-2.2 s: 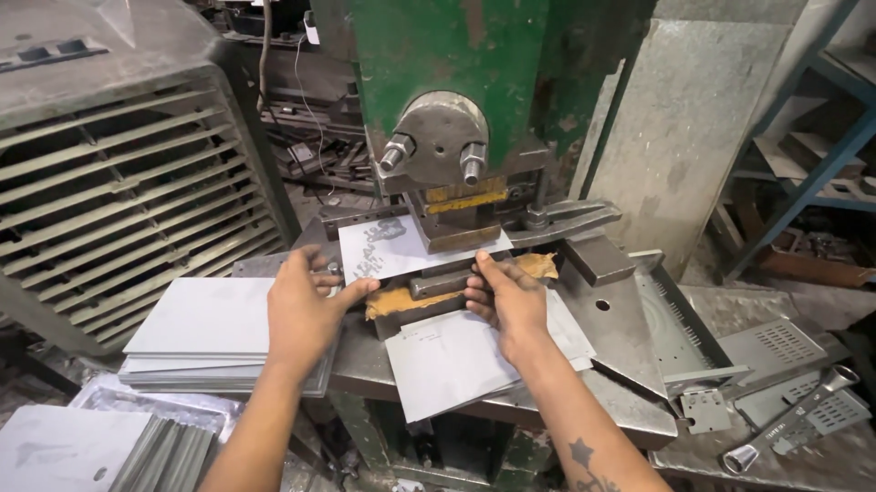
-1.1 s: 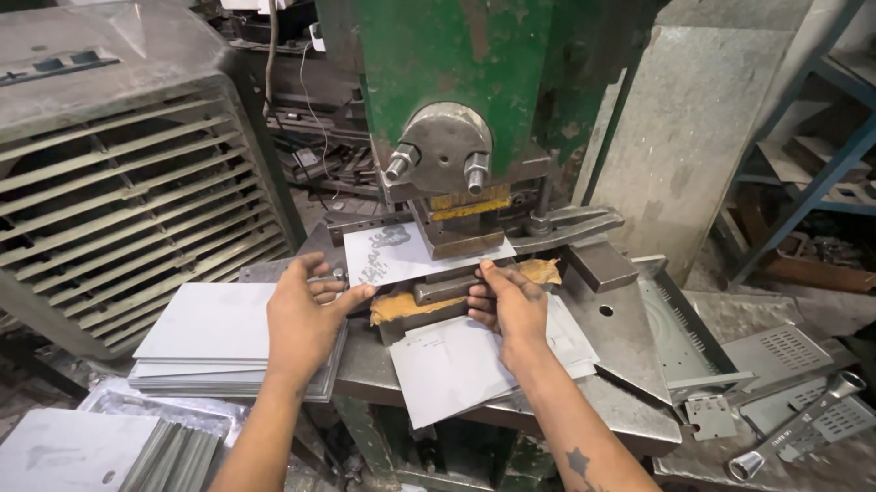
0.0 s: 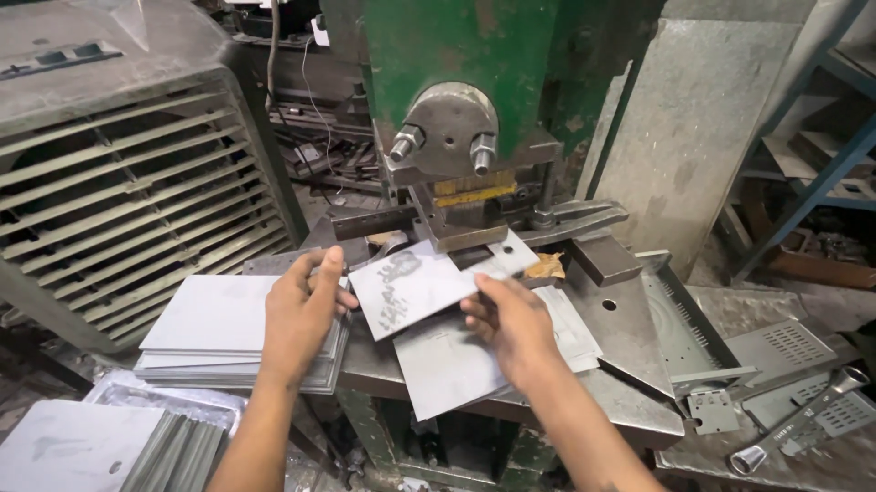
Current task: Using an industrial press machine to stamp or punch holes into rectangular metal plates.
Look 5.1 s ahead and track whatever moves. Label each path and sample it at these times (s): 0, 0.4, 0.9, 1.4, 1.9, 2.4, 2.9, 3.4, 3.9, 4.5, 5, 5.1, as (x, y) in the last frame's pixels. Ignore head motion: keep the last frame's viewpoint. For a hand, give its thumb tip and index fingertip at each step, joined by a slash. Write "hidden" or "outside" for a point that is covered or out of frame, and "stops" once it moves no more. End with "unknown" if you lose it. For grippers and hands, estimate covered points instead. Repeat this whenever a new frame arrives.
stained gray metal plate: (438, 282) (494, 348) (484, 355) (484, 355) (484, 355) (484, 355) (484, 355) (484, 355) (484, 355) (484, 355) hidden hidden
gray rectangular metal plate: (226, 313) (226, 313) (226, 313) (394, 309) (412, 249) (416, 253) (426, 245) (423, 247) (418, 243) (476, 338) (483, 357) (483, 357)
left hand: (339, 254)/(339, 258) (338, 253)/(346, 261) (264, 249)/(245, 248) (342, 278)/(295, 260) (362, 286)/(325, 254) (366, 288)/(312, 252) (371, 287)/(315, 255) (371, 286)/(314, 253) (362, 277)/(322, 239) (338, 259)/(340, 255) (274, 236)/(278, 235) (263, 240)/(248, 238)
right hand: (481, 281)/(480, 286) (535, 362)/(529, 376) (424, 385)/(415, 386) (465, 322)/(463, 325) (476, 262)/(475, 265) (481, 262)/(481, 271) (484, 261)/(484, 273) (484, 260)/(484, 271) (487, 259)/(483, 269) (520, 345)/(512, 343) (486, 372)/(480, 393) (456, 376)/(447, 390)

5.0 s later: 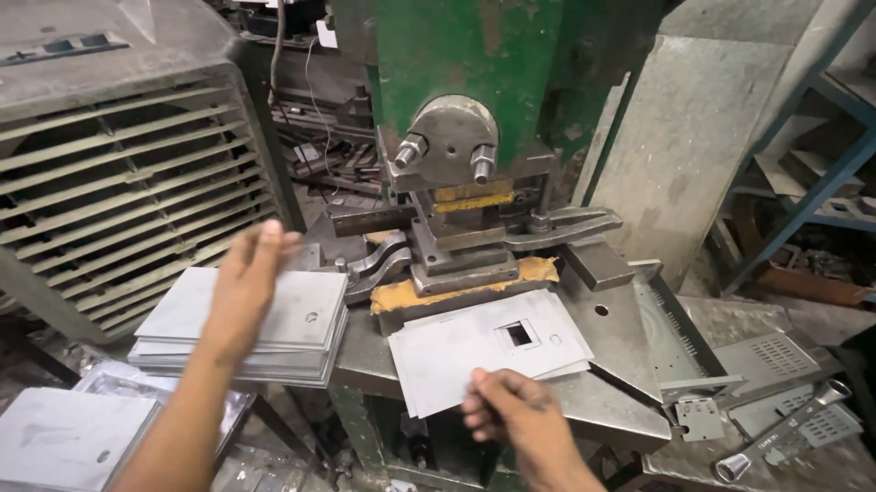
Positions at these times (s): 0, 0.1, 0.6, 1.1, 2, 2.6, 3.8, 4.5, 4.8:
gray rectangular metal plate: (253, 307) (253, 307) (370, 323) (416, 246) (425, 246) (425, 247) (483, 339) (485, 352) (485, 352)
gray rectangular metal plate: hidden hidden (224, 304) (224, 304) (224, 304) (224, 304) (224, 304) (304, 314) (336, 322)
left hand: (280, 229)/(283, 229) (269, 233)/(253, 230) (344, 279)/(315, 261) (364, 282)/(321, 254) (371, 283)/(315, 252) (371, 283)/(317, 252) (335, 252)/(336, 249) (318, 254)/(307, 251) (335, 260)/(340, 259)
right hand: (483, 372)/(476, 393) (454, 374)/(444, 388) (443, 329)/(430, 329) (475, 269)/(469, 272) (472, 264)/(474, 273) (473, 263)/(473, 272) (534, 347)/(528, 352) (399, 359)/(389, 368) (423, 342)/(406, 350)

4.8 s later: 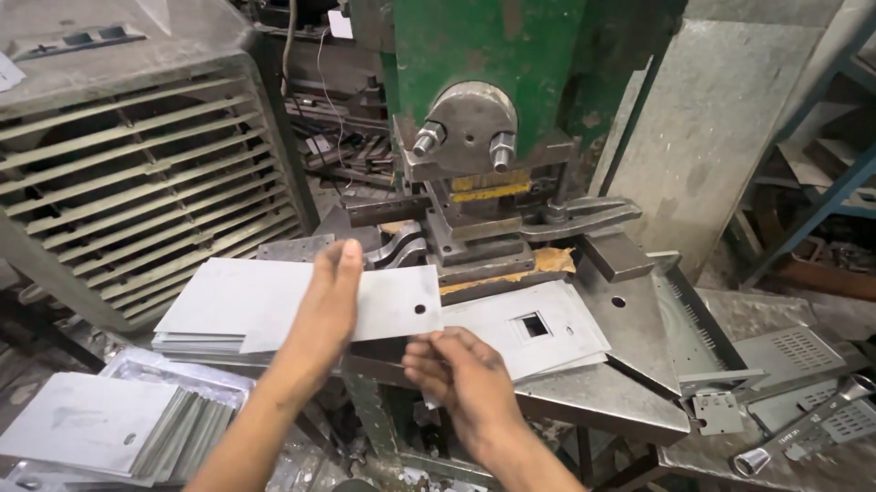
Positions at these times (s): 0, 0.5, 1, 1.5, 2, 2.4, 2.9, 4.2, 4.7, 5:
gray rectangular metal plate: (349, 309) (412, 289) (431, 233) (435, 233) (444, 229) (442, 228) (442, 227) (444, 232) (511, 324) (509, 332)
left hand: (348, 248)/(352, 248) (335, 264)/(297, 249) (375, 272)/(341, 247) (375, 269)/(334, 241) (375, 268)/(345, 240) (379, 270)/(342, 236) (381, 271)/(330, 236) (360, 256)/(332, 221) (339, 243)/(335, 232) (337, 236)/(335, 229)
right hand: (435, 329)/(419, 338) (508, 311)/(501, 321) (484, 256)/(486, 259) (484, 248)/(482, 260) (482, 248)/(483, 261) (484, 248)/(485, 260) (488, 250)/(489, 261) (498, 247)/(493, 250) (561, 359)/(555, 366) (535, 375)/(535, 399)

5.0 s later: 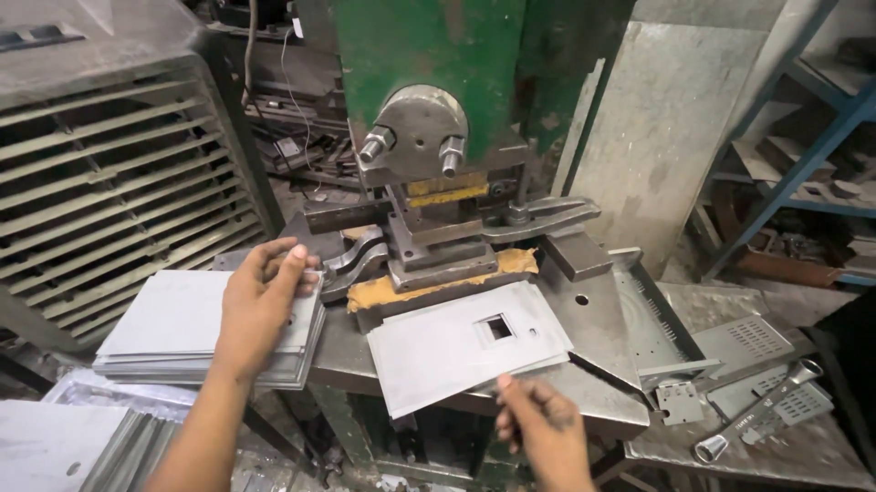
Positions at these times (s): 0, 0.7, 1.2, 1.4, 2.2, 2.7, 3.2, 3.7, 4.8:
gray rectangular metal plate: (199, 313) (298, 351) (353, 309) (265, 282) (175, 301) (183, 285) (329, 311) (402, 303) (402, 246)
left hand: (297, 252)/(297, 243) (286, 280)/(278, 278) (304, 305)/(242, 283) (174, 285)/(165, 296) (97, 351)/(67, 351) (85, 321)/(78, 314) (217, 310)/(226, 296) (324, 301)/(320, 297) (347, 285)/(295, 253)
right hand: (506, 384)/(507, 408) (364, 362)/(356, 362) (432, 322)/(420, 321) (373, 310)/(352, 310) (375, 402)/(359, 425) (319, 431)/(317, 419) (388, 373)/(381, 355) (458, 324)/(456, 332) (453, 258)/(458, 270)

